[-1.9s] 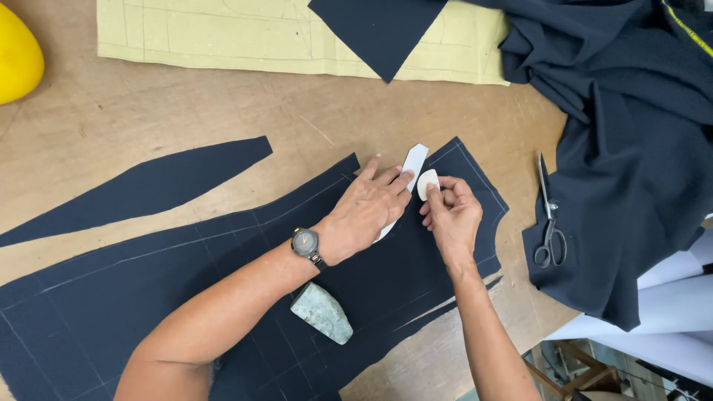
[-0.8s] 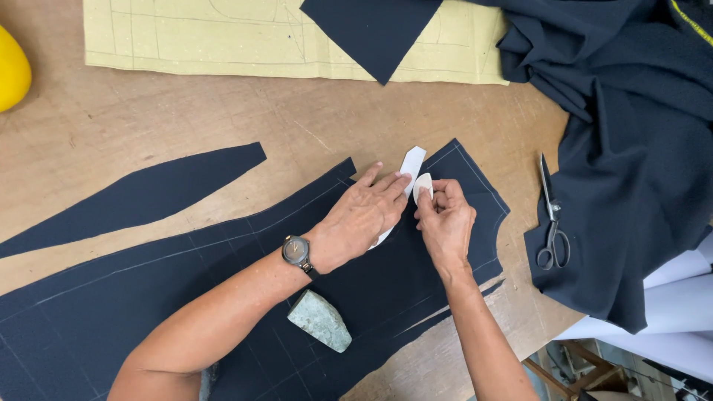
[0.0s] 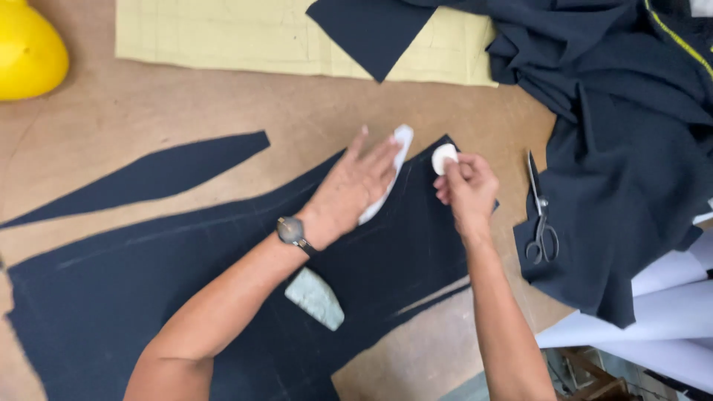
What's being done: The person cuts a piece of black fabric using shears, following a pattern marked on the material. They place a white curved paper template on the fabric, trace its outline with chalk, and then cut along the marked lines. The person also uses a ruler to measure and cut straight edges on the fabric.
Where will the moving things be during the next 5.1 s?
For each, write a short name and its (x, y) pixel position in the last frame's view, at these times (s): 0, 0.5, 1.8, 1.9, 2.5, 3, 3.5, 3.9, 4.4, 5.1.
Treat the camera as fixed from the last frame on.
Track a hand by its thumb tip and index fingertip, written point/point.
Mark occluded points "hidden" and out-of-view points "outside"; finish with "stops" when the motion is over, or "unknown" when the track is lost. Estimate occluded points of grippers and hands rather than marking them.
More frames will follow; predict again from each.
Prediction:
white curved template: (390, 173) (375, 184) (375, 184) (375, 184) (375, 184) (375, 184) (381, 184) (377, 186) (383, 200) (382, 206)
white tailor's chalk: (444, 158) (499, 261) (547, 202) (548, 203) (546, 203) (554, 187) hidden hidden hidden hidden
left hand: (368, 196)/(393, 175) (328, 354)/(331, 325) outside outside outside outside (342, 236)/(353, 203) (347, 231)/(350, 211) (343, 247)/(355, 225) (341, 249)/(354, 228)
right hand: (449, 166)/(448, 162) (504, 243)/(490, 244) (529, 193)/(526, 191) (529, 193)/(527, 192) (528, 195)/(525, 193) (534, 183)/(530, 175) (441, 132)/(418, 129) (440, 146)/(411, 144) (457, 166)/(425, 164) (455, 161)/(422, 160)

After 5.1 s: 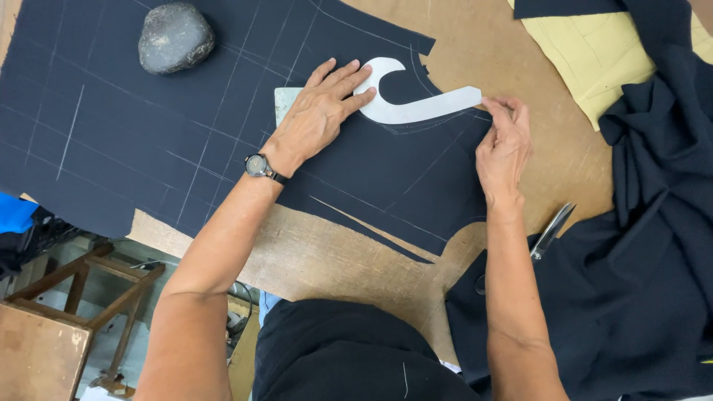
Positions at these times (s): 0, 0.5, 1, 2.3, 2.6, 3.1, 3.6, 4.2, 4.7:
white curved template: (412, 111) (415, 111) (414, 111) (412, 111) (413, 114) (478, 106) (510, 106) stops
left hand: (348, 99)/(375, 92) (349, 97)/(376, 91) (345, 101)/(375, 90) (349, 101)/(375, 93) (344, 100)/(377, 87) (344, 231)/(369, 216) (357, 276)/(367, 255) (358, 279)/(368, 260) (208, 237)/(206, 222)
right hand: (505, 133)/(482, 101) (506, 134)/(485, 97) (499, 140)/(476, 101) (494, 122)/(478, 103) (467, 118)/(460, 106) (517, 117)/(513, 107) (498, 184)/(490, 168) (440, 249)/(428, 239) (435, 260)/(422, 244)

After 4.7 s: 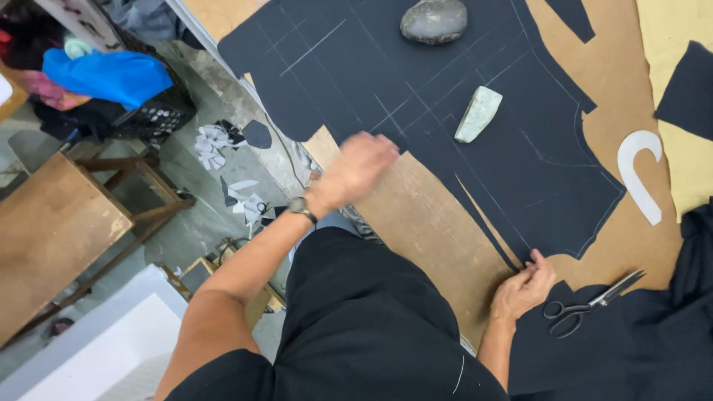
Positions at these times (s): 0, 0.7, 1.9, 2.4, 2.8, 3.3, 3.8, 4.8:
metal shears with black handles: (596, 302) (592, 304) (431, 236) (411, 220) (415, 218) (415, 216) (415, 216) (409, 211)
left hand: (389, 172)/(400, 159) (305, 100)/(305, 77) (357, 199)/(353, 186) (359, 190)/(353, 185) (356, 190)/(352, 191) stops
right hand: (539, 269)/(535, 251) (556, 303)/(571, 306) (449, 264)/(449, 278) (420, 245)/(426, 260) (410, 251)/(428, 260) (406, 248)/(426, 257) (404, 247)/(426, 255) (394, 237)/(415, 247)

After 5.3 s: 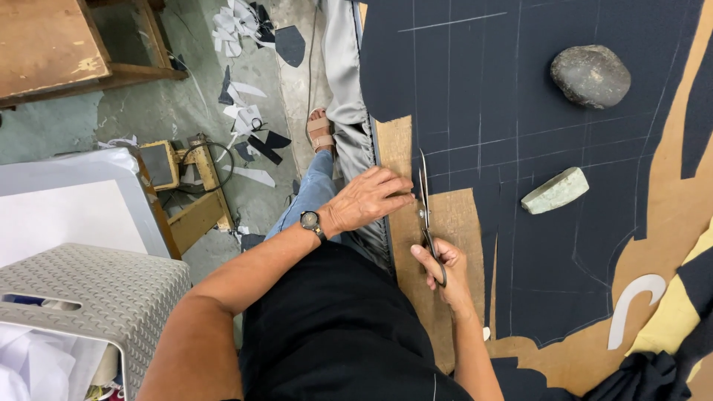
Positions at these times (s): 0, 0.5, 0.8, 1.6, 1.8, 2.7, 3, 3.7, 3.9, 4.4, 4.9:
metal shears with black handles: (424, 214) (425, 199) (423, 197) (421, 173) (420, 169) (420, 155) (421, 147) (419, 122) (417, 120) (419, 103) (418, 83)
left hand: (410, 200)/(406, 199) (408, 199)/(404, 199) (408, 199)/(404, 197) (408, 195)/(405, 194) (407, 195)/(403, 195) (381, 101)/(382, 97) (381, 101)/(382, 96) (381, 97)/(380, 94) (380, 96)/(381, 92) stops
right hand: (414, 248)/(425, 265) (416, 233)/(425, 250) (412, 230)/(424, 247) (411, 206)/(420, 226) (409, 203)/(420, 223) (408, 189)/(421, 210) (413, 180)/(421, 203) (411, 155)/(420, 181) (406, 156)/(419, 181) (406, 139)/(420, 163) (404, 120)/(419, 144)

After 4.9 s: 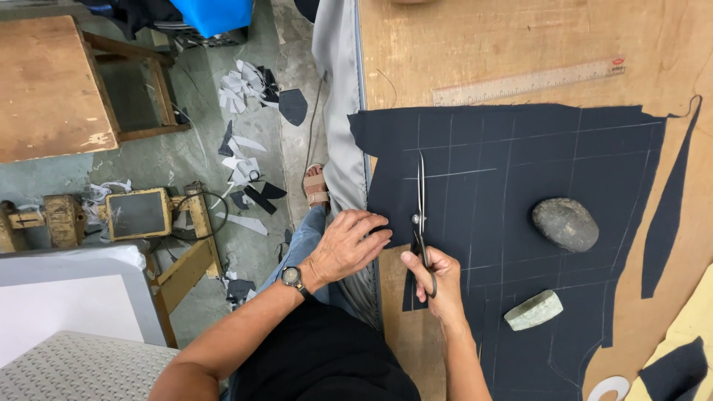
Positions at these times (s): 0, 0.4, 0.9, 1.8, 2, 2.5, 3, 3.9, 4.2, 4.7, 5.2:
metal shears with black handles: (419, 221) (421, 208) (422, 196) (419, 182) (422, 183) (413, 228) (471, 337) (496, 387) (501, 393) (504, 391) (493, 388)
small black fabric offcut: hidden hidden hidden hidden (389, 168) (362, 174) (354, 151) outside stops
left hand: (387, 238)/(388, 234) (386, 236)/(388, 233) (387, 236)/(388, 232) (386, 236)/(389, 232) (389, 237)/(390, 230) (394, 229)/(396, 220) (381, 171)/(382, 166) (632, 109)/(668, 94) (620, 175)/(649, 168) (693, 100)/outside (492, 131)/(508, 150)
right hand: (405, 253)/(418, 276) (413, 242)/(419, 265) (413, 229)/(418, 254) (406, 217)/(418, 241) (409, 211)/(417, 239) (394, 262)/(420, 280) (433, 335)/(432, 342) (478, 367)/(457, 356) stops

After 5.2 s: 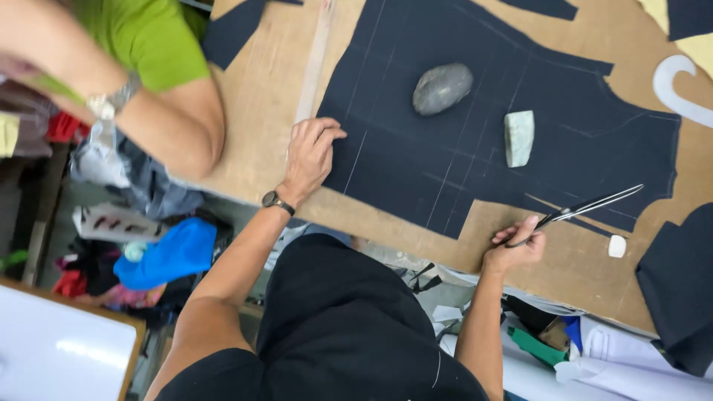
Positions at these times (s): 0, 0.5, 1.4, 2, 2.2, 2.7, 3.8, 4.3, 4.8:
metal shears with black handles: (564, 214) (563, 216) (482, 232) (335, 258) (320, 248) (307, 223) (306, 222) stops
left hand: (329, 136)/(346, 131) (315, 183)/(316, 178) (321, 168)/(315, 170) (302, 161)/(312, 148) (299, 159)/(308, 145) (297, 154)/(310, 141) (298, 152)/(311, 140) (299, 152)/(311, 140) (302, 169)/(307, 153)
right hand: (537, 217)/(519, 227) (538, 220)/(519, 227) (465, 254)/(447, 266) (335, 287)/(332, 306) (325, 276)/(318, 298) (292, 247)/(288, 267) (285, 241)/(285, 259) (282, 242)/(289, 262) (287, 238)/(284, 260)

